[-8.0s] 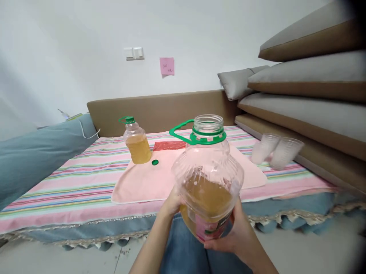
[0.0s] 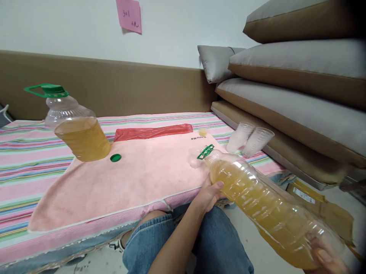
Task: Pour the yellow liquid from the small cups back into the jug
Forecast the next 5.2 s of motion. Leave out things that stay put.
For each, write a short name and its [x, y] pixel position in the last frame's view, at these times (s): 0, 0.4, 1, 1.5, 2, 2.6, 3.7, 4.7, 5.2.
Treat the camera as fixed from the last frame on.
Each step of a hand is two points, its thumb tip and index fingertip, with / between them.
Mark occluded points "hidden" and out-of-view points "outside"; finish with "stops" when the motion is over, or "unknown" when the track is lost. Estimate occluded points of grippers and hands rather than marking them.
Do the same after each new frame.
uncapped clear plastic jug with green handle: [267, 207] [265, 204] [263, 202] [262, 201] [262, 201] [261, 200] [262, 200] [253, 197] [184, 181]
left hand: [226, 183]/[224, 168] [224, 181]/[224, 166] [221, 179]/[223, 165] [220, 178]/[223, 166] [219, 178]/[223, 165] [219, 177]/[223, 166] [219, 178]/[223, 165] [216, 171]/[215, 157] [144, 157]/[150, 138]

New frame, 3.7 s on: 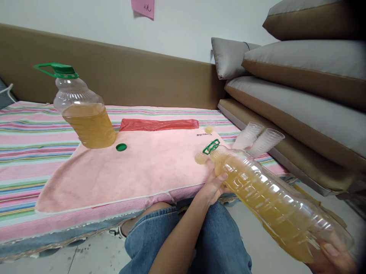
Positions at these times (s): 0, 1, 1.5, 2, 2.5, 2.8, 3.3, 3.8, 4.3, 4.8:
uncapped clear plastic jug with green handle: [271, 199] [265, 195] [205, 169] [95, 139] [77, 142] [92, 152] [88, 143] stops
left hand: [228, 174]/[231, 162] [229, 167]/[224, 154] [167, 144]/[166, 126] unknown
right hand: [316, 236]/[309, 213] [309, 237]/[293, 208] [235, 225]/[233, 182] [121, 194]/[122, 158] unknown

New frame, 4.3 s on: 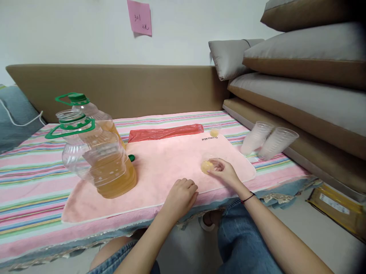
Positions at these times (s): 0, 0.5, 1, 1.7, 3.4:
small clear plastic cup: [208, 164] [207, 165] [219, 156] hidden [230, 132]
left hand: [197, 192]/[197, 193] [197, 200]/[197, 201] [198, 200]/[198, 201] [197, 195]/[199, 196] [249, 144]/[244, 130]
right hand: [207, 170]/[208, 162] [207, 171]/[209, 162] [218, 158]/[222, 153] unknown

